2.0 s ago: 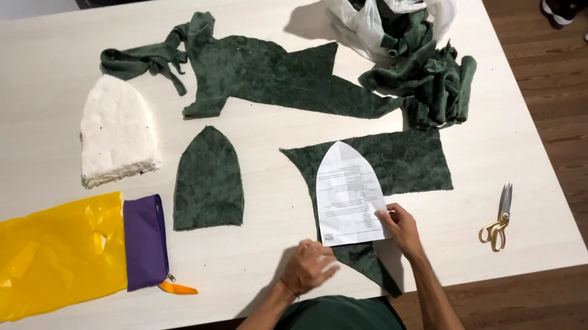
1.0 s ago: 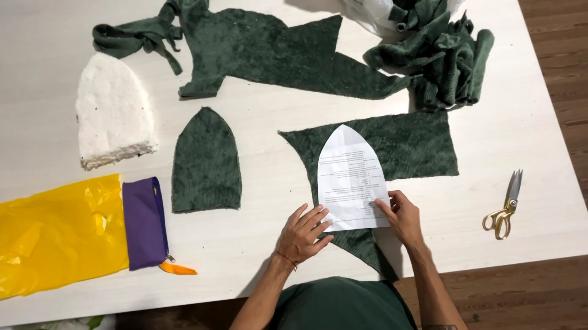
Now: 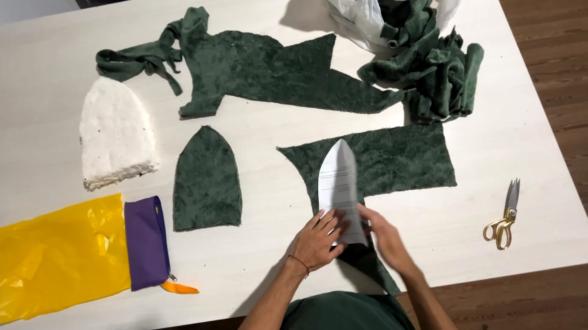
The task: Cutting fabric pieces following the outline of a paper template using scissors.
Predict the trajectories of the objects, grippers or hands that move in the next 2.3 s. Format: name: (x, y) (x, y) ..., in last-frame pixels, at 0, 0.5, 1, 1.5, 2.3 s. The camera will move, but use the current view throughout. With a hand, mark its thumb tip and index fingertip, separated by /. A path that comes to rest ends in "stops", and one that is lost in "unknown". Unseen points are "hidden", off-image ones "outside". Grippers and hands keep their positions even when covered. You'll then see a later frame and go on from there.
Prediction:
left hand: (344, 246)/(342, 224) (333, 205)/(333, 188) (345, 180)/(341, 149) (332, 179)/(330, 159) (328, 198)/(326, 179)
right hand: (373, 217)/(362, 207) (347, 234)/(344, 209) (345, 237)/(343, 212) (349, 241)/(348, 217) (349, 240)/(350, 210)

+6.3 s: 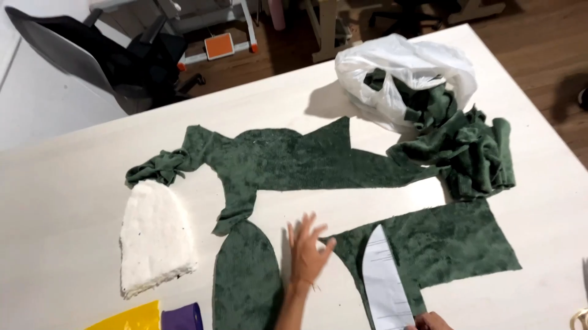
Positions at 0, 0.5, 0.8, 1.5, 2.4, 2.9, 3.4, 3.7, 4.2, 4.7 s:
white paper template: (386, 282) (349, 173) (340, 147) (338, 151) (385, 287) (390, 283) (394, 287) stops
left hand: (334, 241)/(325, 228) (323, 260)/(318, 258) (316, 254)/(310, 252) (316, 255)/(310, 254) outside/(378, 286) outside/(392, 300) outside/(394, 302) outside/(394, 301) outside/(393, 300) outside/(388, 296)
right hand: (408, 325)/(416, 320) (366, 203)/(364, 202) (350, 166)/(352, 167) (353, 172)/(354, 168) (413, 324)/(410, 316) (418, 321)/(418, 317) (468, 302)/(474, 306) stops

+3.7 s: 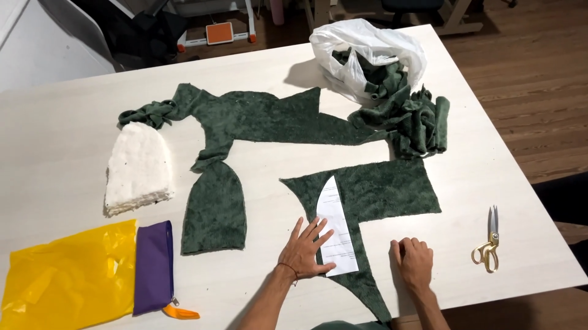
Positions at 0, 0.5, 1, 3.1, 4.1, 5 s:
arch-shaped green fabric cutout: (214, 212) (214, 212) (214, 212) (214, 212) (219, 234) (218, 234)
right hand: (392, 244)/(401, 249) (395, 245)/(402, 249) (395, 247)/(403, 251) (392, 241)/(400, 249) (313, 277)/(315, 272) (268, 315)/(261, 295)

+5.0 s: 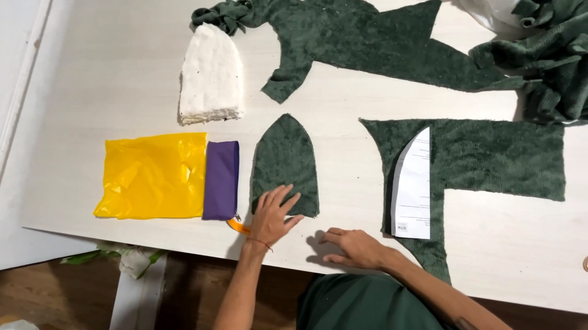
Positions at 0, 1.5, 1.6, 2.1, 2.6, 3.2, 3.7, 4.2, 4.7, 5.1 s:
left hand: (302, 220)/(299, 198) (394, 241)/(398, 203) (394, 248)/(399, 206) (397, 242)/(399, 205) (397, 240)/(398, 204) (395, 229)/(397, 203) (397, 209)/(417, 157) (401, 196)/(418, 143) (400, 193)/(416, 152) (399, 196)/(419, 156)
right hand: (327, 259)/(322, 238) (413, 227)/(424, 219) (412, 225)/(423, 216) (413, 223)/(421, 209) (413, 223)/(421, 206) (413, 226)/(417, 197) (413, 229)/(416, 196) (407, 232)/(392, 217) (396, 227)/(396, 204) (397, 229)/(397, 202)

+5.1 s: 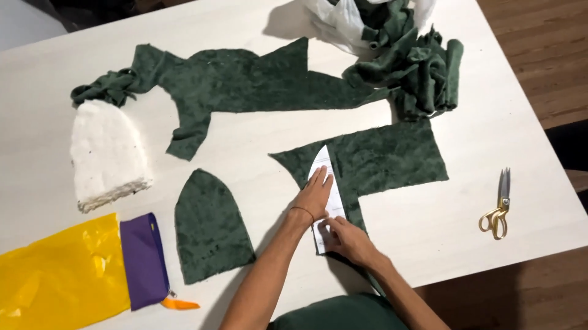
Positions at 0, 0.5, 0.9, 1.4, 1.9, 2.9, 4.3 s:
crumpled green fabric heap: (413, 75) (413, 75) (421, 76) (405, 87) (382, 88) (386, 99) (402, 104)
left hand: (325, 217)/(331, 176) (326, 220)/(331, 178) (333, 211)/(334, 175) (395, 133)/(407, 110) (350, 93)/(356, 89) (346, 119)/(354, 111) (365, 119)/(373, 102)
right hand: (329, 249)/(322, 224) (417, 125)/(417, 124) (393, 101)/(403, 93) (444, 91)/(461, 81) (460, 105)/(466, 109) (448, 125)/(459, 124) (393, 61)/(409, 38)

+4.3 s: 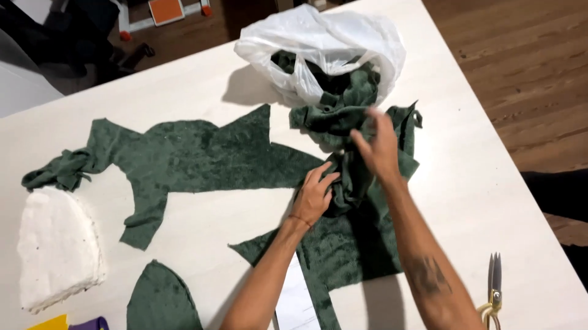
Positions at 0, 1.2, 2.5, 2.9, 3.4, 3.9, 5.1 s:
white paper template: (294, 298) (294, 298) (276, 318) (335, 287) (360, 256) (357, 269) (357, 269)
T-shaped green fabric piece: (338, 252) (338, 252) (321, 272) (374, 264) (397, 231) stops
crumpled green fabric heap: (367, 179) (356, 182) stops
long green fabric piece with wide end: (335, 121) (281, 190) (245, 188) (237, 215) (298, 249) (291, 261) (285, 301)
left hand: (329, 194)/(336, 176) (212, 211)/(213, 204) (182, 225)/(160, 206) (194, 277)/(159, 264) outside (262, 253)/(255, 259) (249, 298)/(261, 275)
right hand: (352, 138)/(367, 114) (281, 252)/(278, 237) (269, 325)/(286, 270) (326, 276)/(342, 232) (349, 224)/(361, 200) (301, 286)/(309, 284) (305, 325)/(306, 297)

